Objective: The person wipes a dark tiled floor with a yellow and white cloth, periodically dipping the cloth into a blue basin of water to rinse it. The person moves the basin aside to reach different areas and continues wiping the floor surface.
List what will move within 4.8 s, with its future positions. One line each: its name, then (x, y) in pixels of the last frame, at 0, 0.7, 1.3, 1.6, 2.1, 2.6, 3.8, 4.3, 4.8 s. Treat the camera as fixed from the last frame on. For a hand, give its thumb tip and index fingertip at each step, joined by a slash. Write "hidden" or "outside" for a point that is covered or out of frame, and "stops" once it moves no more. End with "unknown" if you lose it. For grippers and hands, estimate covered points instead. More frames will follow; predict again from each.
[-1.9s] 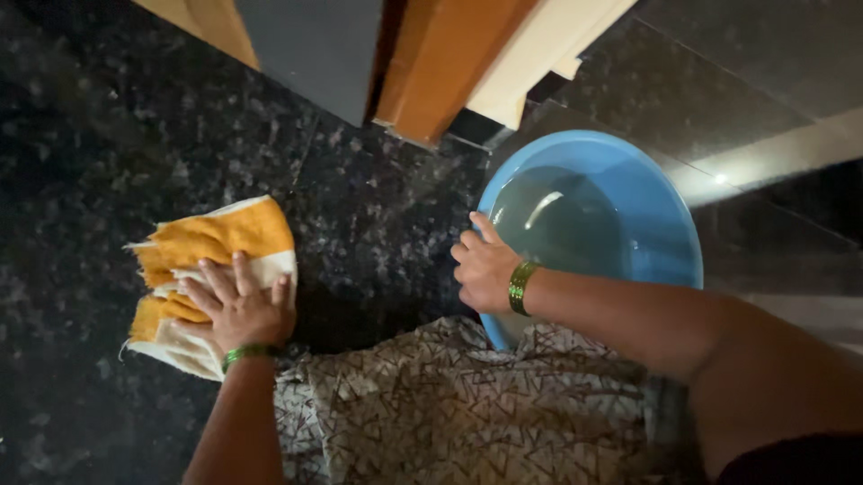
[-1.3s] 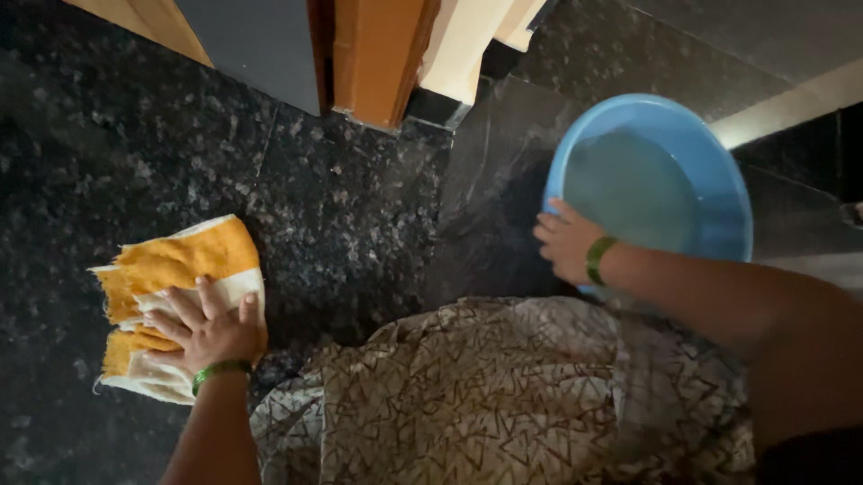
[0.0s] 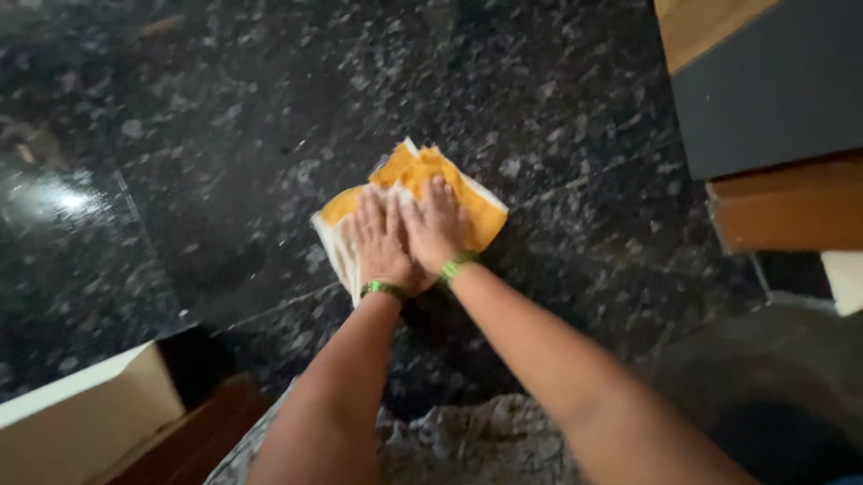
yellow and white striped cloth: (409, 220) (579, 129) (608, 141) (491, 187) (479, 222) (569, 125) (417, 84) (215, 209) (288, 276)
left hand: (423, 237)/(390, 187) (598, 161)/(581, 108) (601, 175)/(602, 135) (503, 238)/(480, 199) (488, 264)/(459, 218) (569, 174)/(549, 129) (438, 130)/(397, 89) (286, 214)/(224, 233) (362, 277)/(318, 281)
right hand: (404, 203)/(427, 174) (579, 119)/(590, 88) (610, 125)/(658, 101) (471, 182)/(492, 127) (469, 209)/(500, 170) (556, 107)/(592, 71) (406, 55)/(422, 24) (191, 225)/(157, 199) (267, 296)/(224, 306)

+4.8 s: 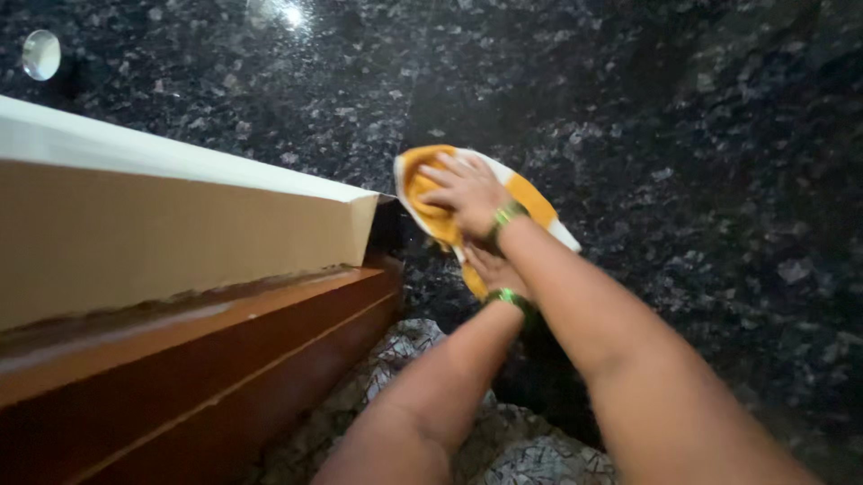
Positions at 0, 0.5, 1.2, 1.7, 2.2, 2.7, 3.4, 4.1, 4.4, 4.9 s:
yellow and white striped cloth: (479, 209) (495, 138) (465, 197) (510, 263) (487, 250) (511, 256) (564, 248) (454, 186) (541, 199) (525, 205)
left hand: (530, 253)/(490, 228) (533, 272)/(518, 230) (534, 298)/(527, 259) (539, 350)/(537, 331) (439, 254)/(424, 228) (515, 263)/(454, 227) (542, 278)/(545, 267) (457, 243)/(411, 217) (537, 271)/(501, 229) (509, 269)/(462, 247)
right hand: (458, 215)/(422, 199) (473, 117)/(488, 71) (447, 210)/(409, 197) (491, 259)/(481, 222) (423, 255)/(408, 231) (460, 265)/(446, 233) (556, 271)/(554, 239) (422, 221)/(417, 188) (509, 230)/(504, 193) (483, 235)/(479, 193)

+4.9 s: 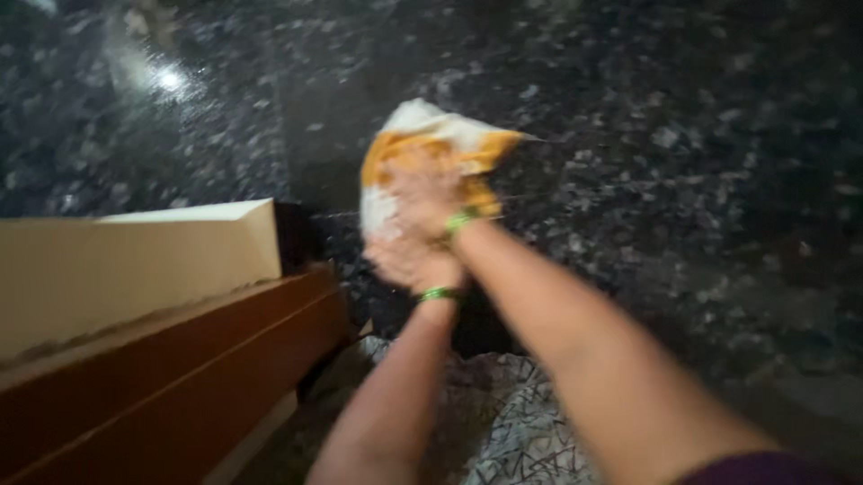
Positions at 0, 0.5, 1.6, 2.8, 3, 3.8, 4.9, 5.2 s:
yellow and white striped cloth: (429, 168) (442, 158) (777, 253) (850, 366) (805, 345) (854, 363) (704, 393) (805, 379)
left hand: (442, 235)/(391, 231) (471, 218)/(408, 208) (734, 328)/(709, 263) (748, 432)/(769, 393) (715, 435)/(714, 405) (747, 425)/(779, 395) outside/(603, 469) (467, 433)/(467, 379)
right hand: (398, 209)/(379, 170) (414, 190)/(401, 159) (717, 256)/(736, 218) (823, 310)/outside (753, 311)/(811, 287) (832, 314)/outside (671, 367)/(738, 363) (804, 331)/outside

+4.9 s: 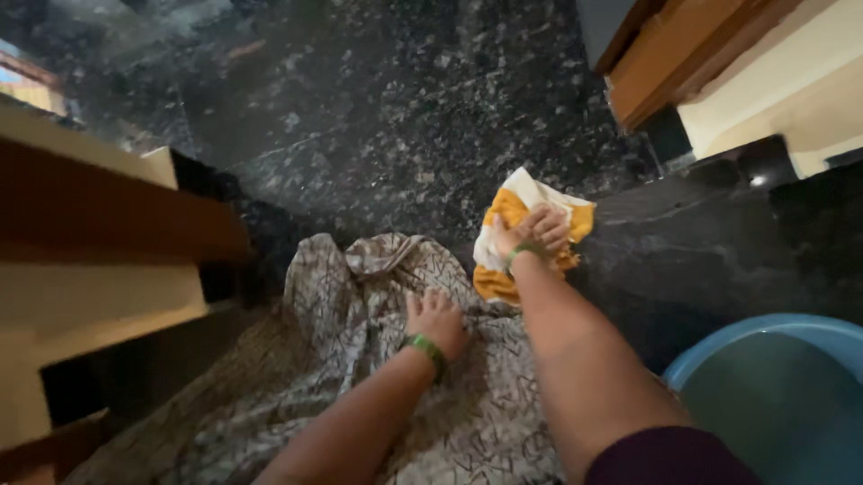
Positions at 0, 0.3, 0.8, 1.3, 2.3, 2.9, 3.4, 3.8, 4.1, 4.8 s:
yellow and white striped cloth: (529, 234) (594, 202) (551, 192) (426, 214) (382, 179) (354, 147) (284, 163) (302, 238) (290, 254) (513, 222)
left hand: (461, 330)/(456, 303) (348, 302)/(349, 269) (416, 221)/(411, 197) (431, 237)/(411, 203) (377, 206)/(352, 186) (374, 155)/(347, 126) (306, 168)/(264, 151) (311, 237)/(270, 235) (303, 267)/(263, 259) (547, 238)/(502, 216)
right hand: (495, 218)/(547, 206) (576, 164)/(626, 154) (512, 175)/(551, 146) (427, 218)/(428, 190) (367, 187)/(345, 162) (366, 162)/(357, 131) (296, 183)/(266, 157) (298, 265)/(272, 245) (290, 278)/(274, 258) (525, 254)/(500, 215)

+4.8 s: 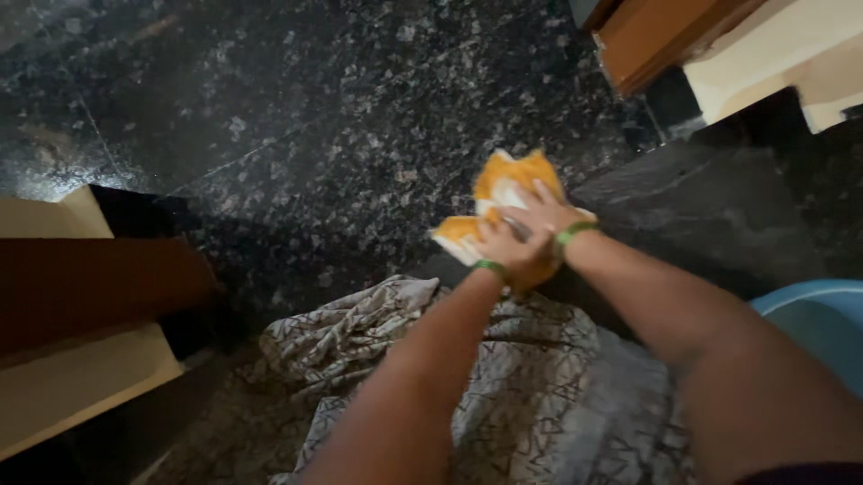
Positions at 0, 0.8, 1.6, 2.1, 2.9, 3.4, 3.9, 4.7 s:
yellow and white striped cloth: (512, 216) (547, 282) (790, 420) (786, 450) (744, 435) (792, 482) outside outside
left hand: (553, 231)/(498, 208) (495, 276)/(484, 269) outside (771, 372)/(766, 365) (792, 397)/(791, 388) (801, 464)/(803, 459) outside outside
right hand: (530, 249)/(497, 209) (568, 326)/(563, 307) (757, 448)/(787, 421) (695, 440)/(724, 410) (788, 455)/(786, 452) outside/(799, 466) outside outside

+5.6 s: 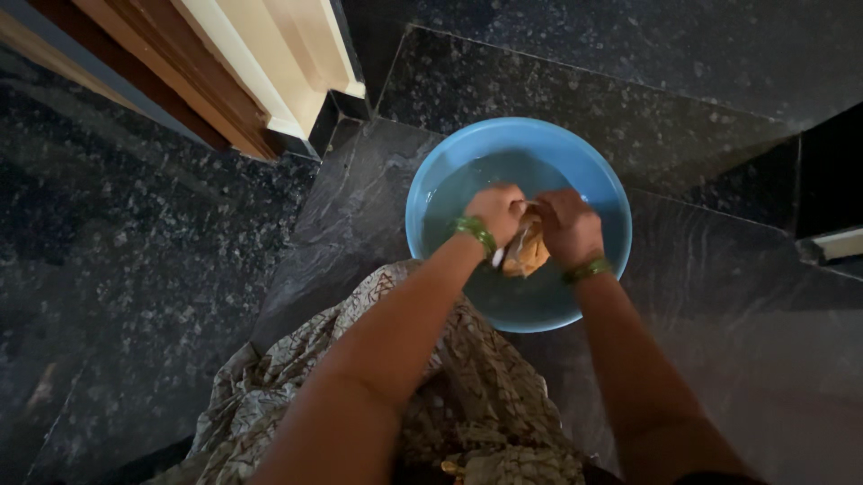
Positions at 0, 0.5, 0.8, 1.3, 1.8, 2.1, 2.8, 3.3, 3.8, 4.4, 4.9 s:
yellow and white striped cloth: (523, 247) (527, 226) (539, 226) (540, 256) (543, 245) (535, 241) (509, 244) (512, 249) (503, 257) (584, 153) (601, 141)
left hand: (525, 203)/(521, 202) (516, 201)/(516, 190) (487, 197)/(489, 192) (550, 206)/(552, 160) (498, 203)/(504, 189) (541, 204)/(541, 189) (535, 159)/(524, 165) (523, 216)/(511, 192) (480, 220)/(470, 214) (464, 212)/(463, 209) (459, 206)/(459, 208)
right hand: (539, 206)/(540, 199) (588, 192)/(580, 178) (621, 159)/(610, 146) (564, 187)/(558, 172) (600, 169)/(599, 154) (567, 173)/(561, 167) (532, 193)/(528, 179) (524, 202)/(523, 178) (507, 269)/(516, 242) (659, 103)/(645, 53) (647, 107)/(635, 69)

